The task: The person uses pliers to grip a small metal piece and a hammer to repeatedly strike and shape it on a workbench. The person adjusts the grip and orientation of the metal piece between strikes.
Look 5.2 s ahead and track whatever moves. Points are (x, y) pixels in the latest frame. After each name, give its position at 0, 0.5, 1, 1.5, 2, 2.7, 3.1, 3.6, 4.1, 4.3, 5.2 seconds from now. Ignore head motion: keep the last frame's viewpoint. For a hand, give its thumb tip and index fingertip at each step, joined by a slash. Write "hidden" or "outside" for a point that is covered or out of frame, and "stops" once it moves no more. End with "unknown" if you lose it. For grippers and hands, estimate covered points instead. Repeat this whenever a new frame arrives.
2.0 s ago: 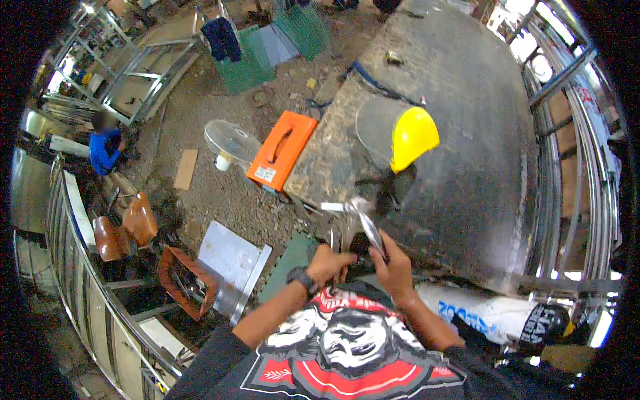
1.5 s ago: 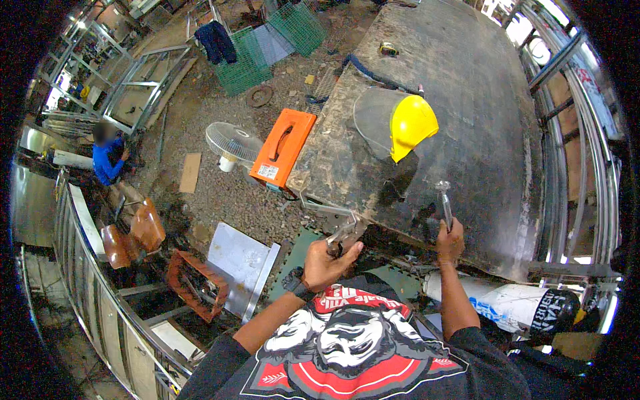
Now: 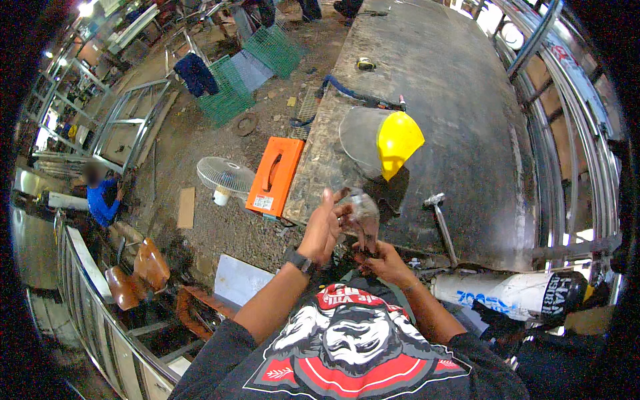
locking pliers: (366, 225) (344, 242) (349, 225) (344, 223) (384, 230) (419, 197) stops
small bent metal strip: (348, 194) (339, 215) (347, 200) (338, 201) (344, 214) (333, 207) (320, 228) (307, 225) (300, 216) stops
left hand: (328, 193)/(348, 197) (333, 201)/(342, 206) (339, 263)/(336, 246) (335, 263)/(344, 251) (337, 218)/(332, 202) (333, 215)/(333, 213) (313, 221)/(317, 220) (301, 225)/(298, 221) (295, 224)/(291, 218) (293, 223)/(291, 218) (300, 217)/(303, 213)
right hand: (357, 259)/(354, 249) (351, 260)/(356, 249) (339, 241)/(335, 240) (346, 238)/(339, 245) (387, 240)/(382, 241) (425, 205)/(428, 204) (404, 205)/(408, 196) (319, 220)/(316, 213) (322, 212)/(310, 208) (319, 213)/(308, 207) (310, 223)/(311, 218)

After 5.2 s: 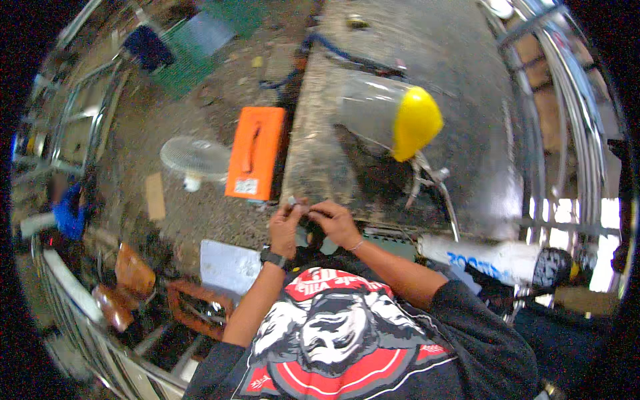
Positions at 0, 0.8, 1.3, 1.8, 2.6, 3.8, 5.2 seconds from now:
locking pliers: (423, 177) (413, 179) (479, 211) (538, 225) (463, 243) (458, 251) (444, 252)
small bent metal strip: (299, 205) (372, 198) (414, 210) (439, 212) (445, 229) (445, 238) (427, 249)
left hand: (301, 208)/(303, 202) (360, 210)/(363, 201) (407, 212)/(409, 203) (433, 212)/(436, 204) (461, 230)/(459, 222) (469, 268)/(472, 231) (458, 273)/(458, 244)
right hand: (314, 215)/(314, 207) (416, 193)/(413, 188) (479, 245)/(460, 202) (532, 252)/(539, 201) (456, 276)/(437, 254) (445, 276)/(438, 260) (437, 279)/(428, 265)

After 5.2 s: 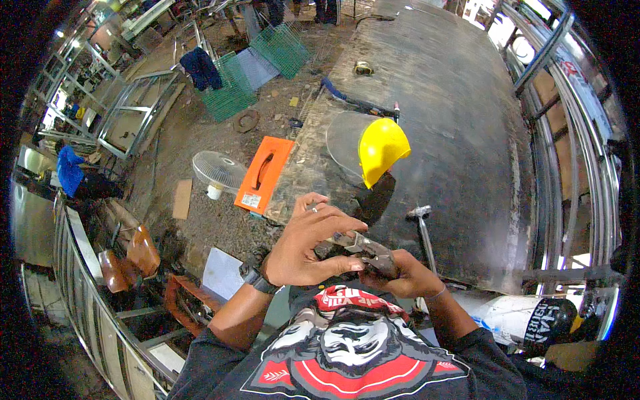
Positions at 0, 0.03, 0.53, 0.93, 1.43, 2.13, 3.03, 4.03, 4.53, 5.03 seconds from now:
locking pliers: (370, 254) (373, 255) (368, 241) (407, 223) stops
small bent metal strip: (342, 240) (343, 240) (299, 191) (263, 202) (272, 208) (283, 215) stops
left hand: (361, 264)/(361, 231) (359, 263)/(360, 230) (308, 203)/(299, 186) (247, 192)/(266, 186) (258, 201)/(270, 196) (275, 220)/(273, 215) stops
right hand: (367, 287)/(358, 269) (367, 287)/(358, 270) (374, 261)/(359, 248) (404, 236)/(418, 213) (319, 224)/(324, 207) (304, 216)/(294, 210) (294, 212)/(291, 202) stops

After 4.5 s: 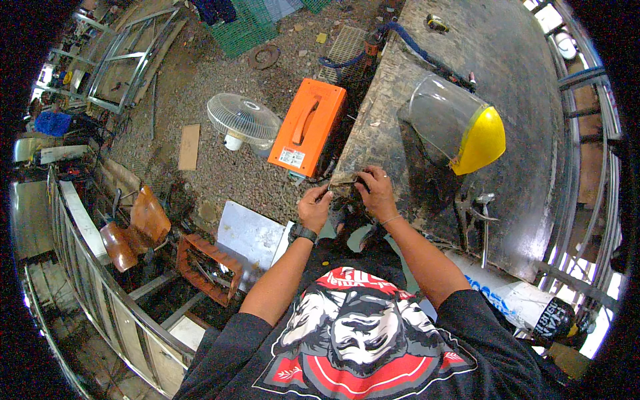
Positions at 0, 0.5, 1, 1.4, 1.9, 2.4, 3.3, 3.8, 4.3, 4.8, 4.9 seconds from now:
locking pliers: (467, 212) (467, 212) (467, 212) (467, 212) (467, 212) (463, 212) (485, 250) (481, 250) (482, 254) (480, 257) (479, 259)
small bent metal strip: (341, 183) (341, 183) (341, 183) (351, 181) (394, 183) (434, 211) (487, 231) (483, 226) (481, 236) (479, 239) (477, 242)
left hand: (329, 193)/(326, 185) (329, 193)/(326, 186) (330, 193)/(325, 183) (348, 190)/(346, 175) (390, 181)/(397, 183) (423, 182)/(433, 198) (484, 234)/(483, 227) (489, 235)/(489, 227) (487, 246)/(488, 240) (484, 252)/(487, 242) (481, 254)/(485, 244)
right hand: (359, 185)/(361, 174) (357, 183)/(360, 173) (358, 185)/(361, 172) (379, 188)/(383, 174) (463, 216)/(478, 208) (458, 231)/(471, 205) (472, 287)/(467, 262) (472, 285)/(468, 263) (471, 287)/(472, 274) stops

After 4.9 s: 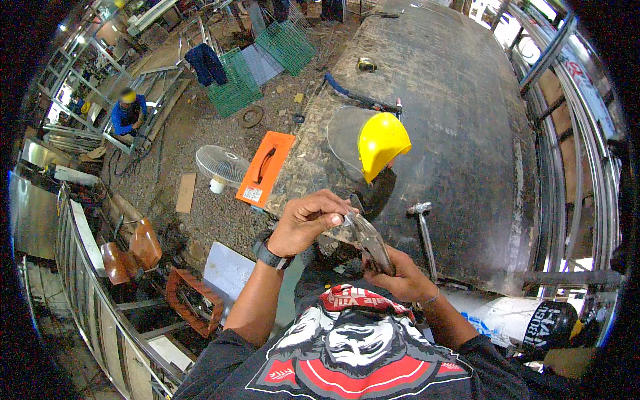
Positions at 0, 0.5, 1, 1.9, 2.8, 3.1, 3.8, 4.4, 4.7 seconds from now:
steel hammer: (425, 235) (425, 235) (425, 235) (425, 235) (433, 229) (405, 204) (414, 194) (410, 204) (373, 233)
locking pliers: (370, 243) (368, 247) (357, 261) (366, 228) (345, 234) (351, 237) (351, 238) (351, 246) (350, 249)
small bent metal strip: (347, 218) (345, 224) (342, 235) (349, 199) (335, 200) (342, 202) (341, 203) (341, 212) (340, 218)
left hand: (342, 223)/(348, 215) (340, 224)/(346, 216) (331, 197)/(363, 215) (375, 292)/(349, 230) (358, 268)/(354, 261) (362, 268)/(357, 262) (361, 270)/(357, 266) (360, 277)/(355, 274) (356, 279)/(353, 274)
right hand: (368, 278)/(366, 264) (363, 279)/(354, 252) (351, 290)/(340, 264) (349, 249)/(349, 240) (425, 232)/(430, 234) (410, 230)/(418, 197) (408, 229)/(425, 187) (405, 235)/(422, 195) (378, 258)/(385, 224)

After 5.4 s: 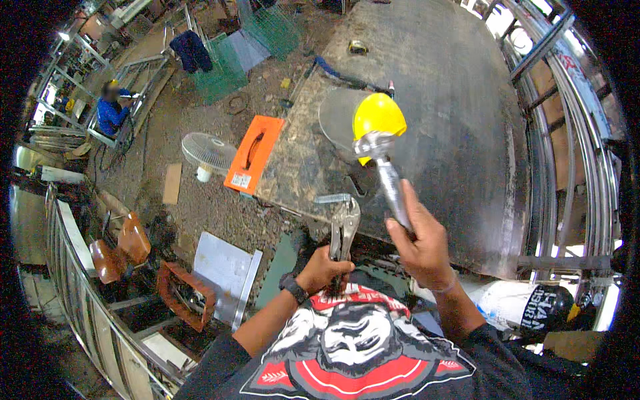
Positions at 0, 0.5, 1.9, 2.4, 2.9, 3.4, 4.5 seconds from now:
steel hammer: (392, 190) (376, 203) (377, 203) (385, 197) (380, 197) (418, 176) (411, 184)
locking pliers: (343, 230) (344, 230) (346, 227) (344, 226) (342, 224) (337, 223) (333, 217)
small bent metal strip: (333, 198) (333, 198) (336, 191) (333, 190) (331, 189) (323, 190) (319, 187)
left hand: (353, 265)/(346, 263) (353, 267)/(350, 260) (358, 262)/(351, 258) (356, 259)/(349, 255) (355, 258)/(350, 251) (352, 256)/(346, 251) (350, 251)/(344, 247)
right hand: (393, 222)/(408, 180) (380, 229)/(391, 190) (383, 233)/(395, 196) (387, 228)/(403, 191) (385, 228)/(398, 190) (399, 217)/(422, 176) (410, 206)/(421, 181)

